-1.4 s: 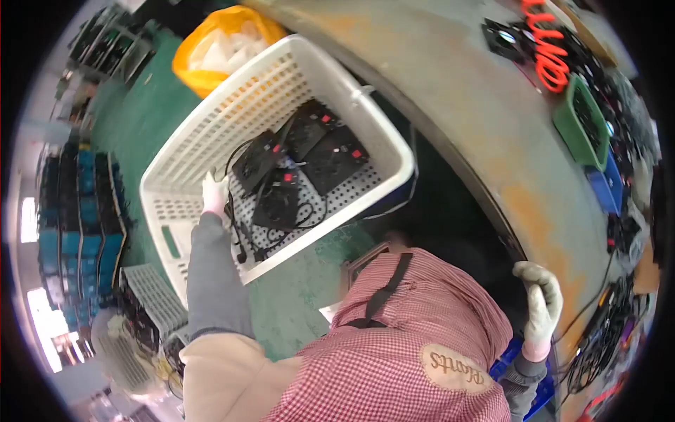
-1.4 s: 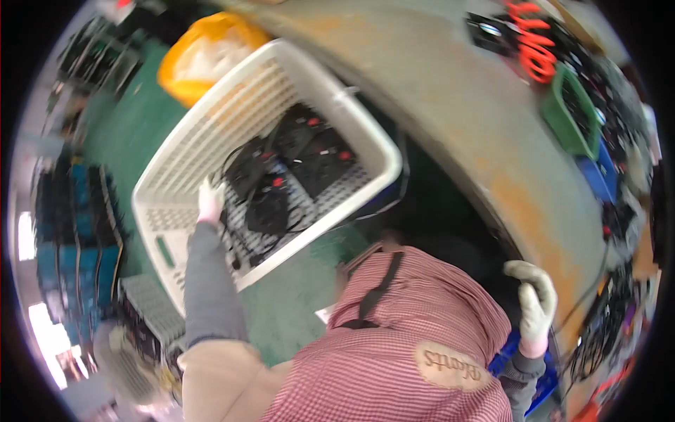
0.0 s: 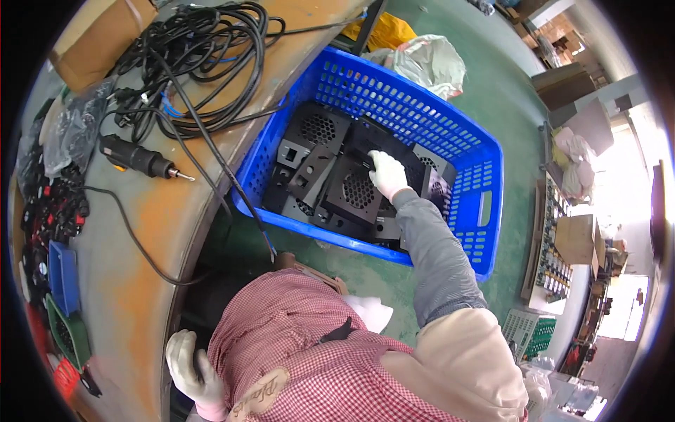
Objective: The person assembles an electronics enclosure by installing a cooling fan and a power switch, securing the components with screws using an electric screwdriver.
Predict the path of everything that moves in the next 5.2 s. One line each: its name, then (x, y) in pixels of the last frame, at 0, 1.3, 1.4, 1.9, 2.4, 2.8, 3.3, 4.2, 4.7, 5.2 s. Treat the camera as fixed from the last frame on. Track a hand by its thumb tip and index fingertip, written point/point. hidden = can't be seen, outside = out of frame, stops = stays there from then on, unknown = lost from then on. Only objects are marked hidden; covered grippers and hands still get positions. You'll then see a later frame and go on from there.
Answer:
black metal enclosure panel with fan grille: (356, 192) (125, 383) (121, 320) (115, 283) (120, 256) (111, 277) (107, 267) (146, 345) (138, 356) (136, 361)
black square cooling fan: (84, 392) (84, 392) (84, 392) (112, 407) outside (131, 362) (122, 349) (127, 355) stops
black and orange electric screwdriver: (135, 157) (135, 157) (135, 157) (135, 157) (135, 157) (135, 157) (135, 157) (135, 157) (135, 157) (119, 159)
left hand: (198, 352)/(190, 337) (150, 405)/(147, 386) (141, 398)/(132, 394) (124, 408)/(123, 412) outside (116, 334)/(111, 321) (154, 365)/(110, 345) (158, 394)/(119, 376) (163, 378)/(133, 368) (155, 399)/(132, 389)
right hand: (374, 171)/(374, 154) (140, 341)/(133, 323) (127, 280)/(126, 272) (131, 252)/(130, 245) (145, 226)/(139, 219) (135, 238)/(127, 235) (134, 236)/(127, 236) (160, 325)/(155, 280) (175, 323)/(145, 299) (123, 188)/(102, 152)

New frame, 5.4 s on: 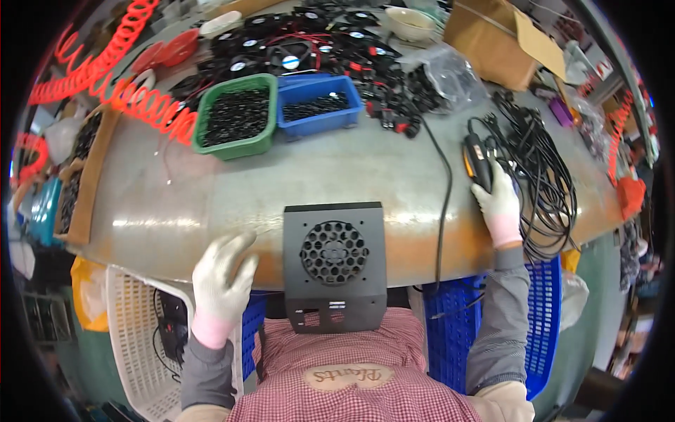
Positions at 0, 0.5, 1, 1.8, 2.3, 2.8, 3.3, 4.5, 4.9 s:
black and orange electric screwdriver: (480, 164) (543, 297) (526, 321) (521, 349) (489, 361) (482, 367) (514, 336) (470, 259) (464, 257)
black screw: hidden hidden hidden hidden (345, 319) (365, 314) (385, 308) (361, 238) (359, 237)
left hand: (247, 257)/(246, 237) (241, 123)/(246, 108) (203, 98)/(212, 90) (217, 151)/(229, 136) (333, 310)/(350, 309) (342, 321)/(360, 325) (272, 329)/(276, 318) (301, 324)/(309, 323) (300, 327)/(306, 327)
right hand: (481, 186)/(495, 160) (558, 311)/(578, 245) (538, 355)/(566, 290) (516, 400)/(563, 331) (526, 415)/(573, 357) outside/(573, 388) (558, 367)/(586, 315) (504, 256)/(517, 203) (512, 264)/(520, 225)

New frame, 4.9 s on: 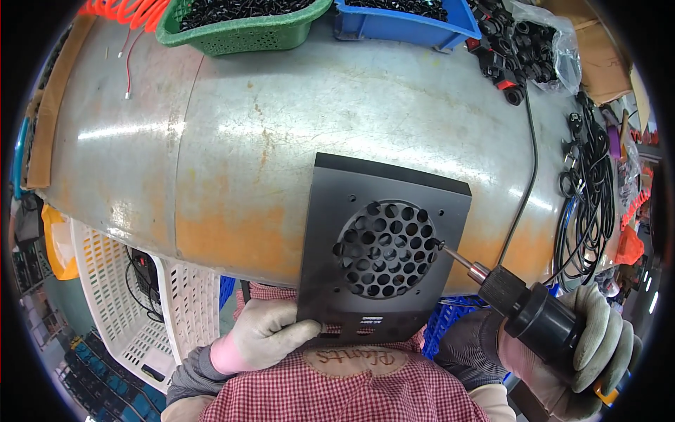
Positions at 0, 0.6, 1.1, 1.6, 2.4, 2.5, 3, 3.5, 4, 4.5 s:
black and orange electric screwdriver: (552, 330) (556, 332) (557, 325) (555, 327) (563, 348) (564, 346) (563, 335) (557, 343) (537, 294) (495, 282)
black screw: (439, 245) (444, 238) (448, 228) (448, 230) (459, 240) (461, 240) (456, 235) (468, 256) hidden hidden
left hand: (312, 326)/(318, 323) (317, 329)/(322, 321) (304, 323)/(312, 325) (302, 323)/(308, 324) (304, 260)/(299, 190) (308, 259)/(302, 184) (334, 273)/(345, 207) (356, 328)/(371, 314) (327, 257)/(305, 183) (350, 263)/(325, 187)

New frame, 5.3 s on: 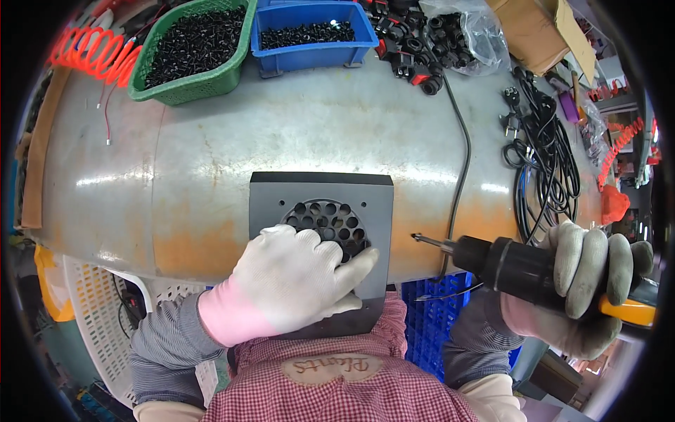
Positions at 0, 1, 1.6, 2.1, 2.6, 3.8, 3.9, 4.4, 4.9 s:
black and orange electric screwdriver: (548, 276) (500, 209) (528, 391) (481, 413) (461, 415) outside outside (352, 346) (228, 231)
black screw: (416, 236) (364, 202) stops
black screw: hidden hidden hidden hidden (339, 296) (340, 301) (331, 310) (307, 214) (286, 201)
left hand: (346, 303)/(366, 259) (356, 295)/(352, 259) (290, 264)/(312, 217) (295, 321)/(326, 286) (296, 323)/(338, 287) (267, 336)/(332, 271) (271, 351)/(340, 287) (307, 281)/(305, 253) (310, 281)/(303, 251)
right hand: (599, 341)/(640, 260) (511, 248)/(541, 54) unknown

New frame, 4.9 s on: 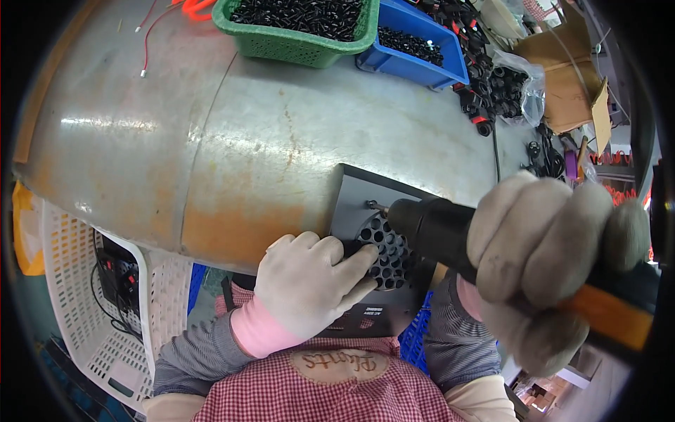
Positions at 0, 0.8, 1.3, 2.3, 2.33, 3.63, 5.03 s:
black and orange electric screwdriver: (512, 258) (540, 371) (497, 398) (506, 392) (507, 388) (515, 396) (471, 407)
black screw: hidden (271, 202) (351, 296) (408, 310) (415, 306) (413, 276) (413, 276)
left hand: (364, 284)/(368, 255) (312, 271)/(327, 235) (383, 335)/(390, 341) (385, 344)/(394, 294) (376, 329)/(392, 286) (338, 295)/(366, 263) (359, 351)/(368, 351)
right hand: (562, 279)/(612, 138) (574, 406)/(608, 370) outside/(544, 410) outside/(559, 397) outside/(561, 395) outside/(560, 406) outside

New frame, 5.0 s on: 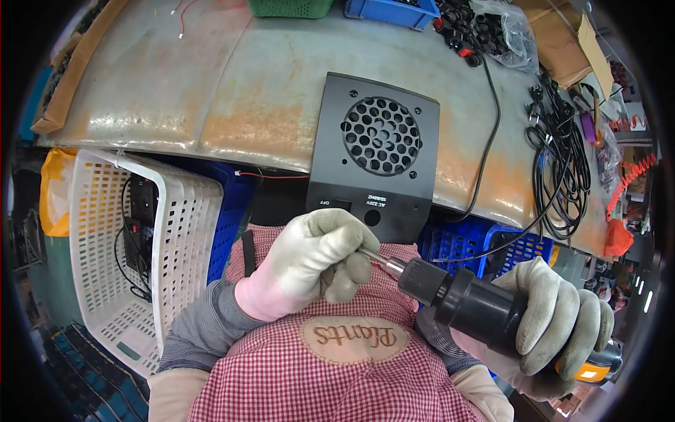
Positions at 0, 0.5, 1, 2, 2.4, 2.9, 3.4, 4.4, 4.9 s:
black and orange electric screwdriver: (501, 320) (516, 234) (453, 122) (561, 274) (556, 273) (566, 286) (546, 317) (545, 305) (541, 269)
black screw: (358, 248) (364, 175) (347, 163) (350, 158) (350, 158) (350, 158) (350, 158) hidden hidden
small black screw: hidden hidden hidden hidden hidden hidden (412, 234) (440, 229) (444, 184)
left hand: (347, 219)/(366, 246) (302, 215)/(289, 200) (336, 211)/(333, 224) (347, 22)/(362, 11) outside/(361, 2) outside (412, 221)/(411, 224) (378, 263)/(417, 177) (357, 208)/(399, 172)
right hand: (567, 391)/(610, 336) (569, 336)/(639, 223) (507, 211)/(536, 32) (559, 315)/(579, 259) (557, 306)/(575, 266) (558, 322)/(590, 281) (584, 367)/(603, 332) (584, 348)/(599, 323) (519, 337)/(590, 276)

